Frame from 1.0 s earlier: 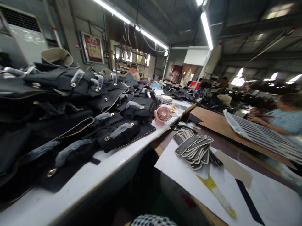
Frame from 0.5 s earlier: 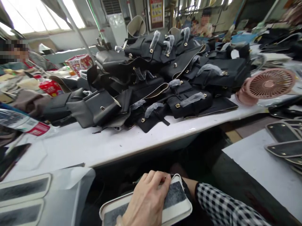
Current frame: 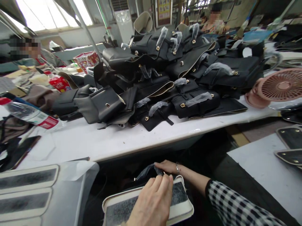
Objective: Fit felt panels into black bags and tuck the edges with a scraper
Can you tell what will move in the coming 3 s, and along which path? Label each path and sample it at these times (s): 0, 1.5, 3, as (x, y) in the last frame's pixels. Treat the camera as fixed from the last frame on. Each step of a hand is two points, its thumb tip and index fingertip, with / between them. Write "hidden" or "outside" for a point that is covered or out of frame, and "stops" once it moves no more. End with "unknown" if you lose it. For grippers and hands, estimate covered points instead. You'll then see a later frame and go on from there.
black bag with white-edged felt panel: (147, 204) (154, 203) (127, 214)
right hand: (155, 163)/(158, 167) (135, 176)/(145, 185) (106, 202)/(110, 201)

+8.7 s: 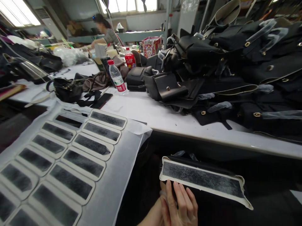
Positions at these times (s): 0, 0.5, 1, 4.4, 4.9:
right hand: (166, 198)/(165, 185) (170, 197)/(167, 181) (244, 216)/(272, 205) (241, 209)/(241, 209) (257, 224)/outside

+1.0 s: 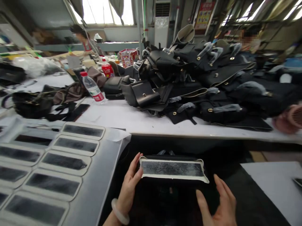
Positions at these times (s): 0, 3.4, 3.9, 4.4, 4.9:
black bag with white-edged felt panel: (172, 173) (171, 171) (175, 171) (175, 172) (179, 170)
yellow scraper: hidden (215, 204) (212, 209) (208, 208) (206, 202)
left hand: (142, 169)/(139, 154) (202, 180)/(218, 189) (208, 182)/(221, 179) (204, 179)/(220, 176) (206, 176)/(222, 172)
right hand: (202, 191)/(219, 177) (209, 189)/(211, 190) (215, 196)/(214, 206) (213, 192)/(210, 204) (208, 181)/(201, 197)

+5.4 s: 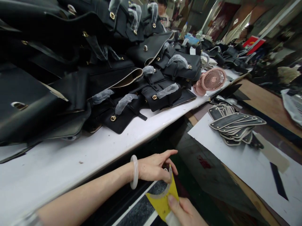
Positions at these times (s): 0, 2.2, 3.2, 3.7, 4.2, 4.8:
black bag with white-edged felt panel: (142, 210) (141, 214) (151, 210) (147, 221) outside (141, 224)
yellow scraper: (166, 202) (155, 161) (176, 166) (176, 171) (178, 185) (182, 168)
left hand: (170, 184)/(178, 151) (163, 176)/(165, 182) (162, 175)/(166, 158) (164, 176)/(167, 168) (165, 177)/(168, 179) (164, 178)/(164, 174)
right hand: (166, 195)/(163, 212) (151, 164)/(151, 166) (159, 159)/(168, 156) (160, 163)/(169, 160) (164, 170)/(172, 171) (180, 159)/(165, 159)

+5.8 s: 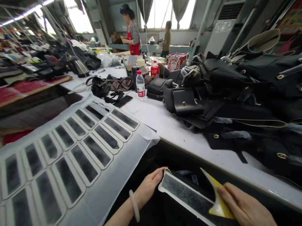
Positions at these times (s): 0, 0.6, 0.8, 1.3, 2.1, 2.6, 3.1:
black bag with white-edged felt panel: (189, 198) (181, 191) (178, 189) (173, 185) hidden hidden (182, 192)
yellow scraper: (211, 193) (175, 170) (171, 167) (171, 167) hidden hidden hidden
left hand: (162, 169)/(168, 166) (163, 170)/(170, 171) (162, 171)/(159, 161) (162, 171)/(160, 163) unknown

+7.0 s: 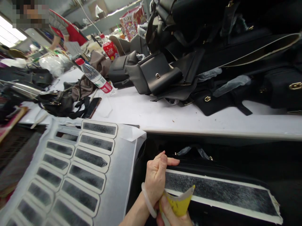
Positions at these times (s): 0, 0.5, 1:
black bag with white-edged felt panel: (217, 193) (231, 197) (202, 194)
left hand: (165, 154)/(180, 164) (184, 161)/(181, 140) (144, 165)/(155, 153)

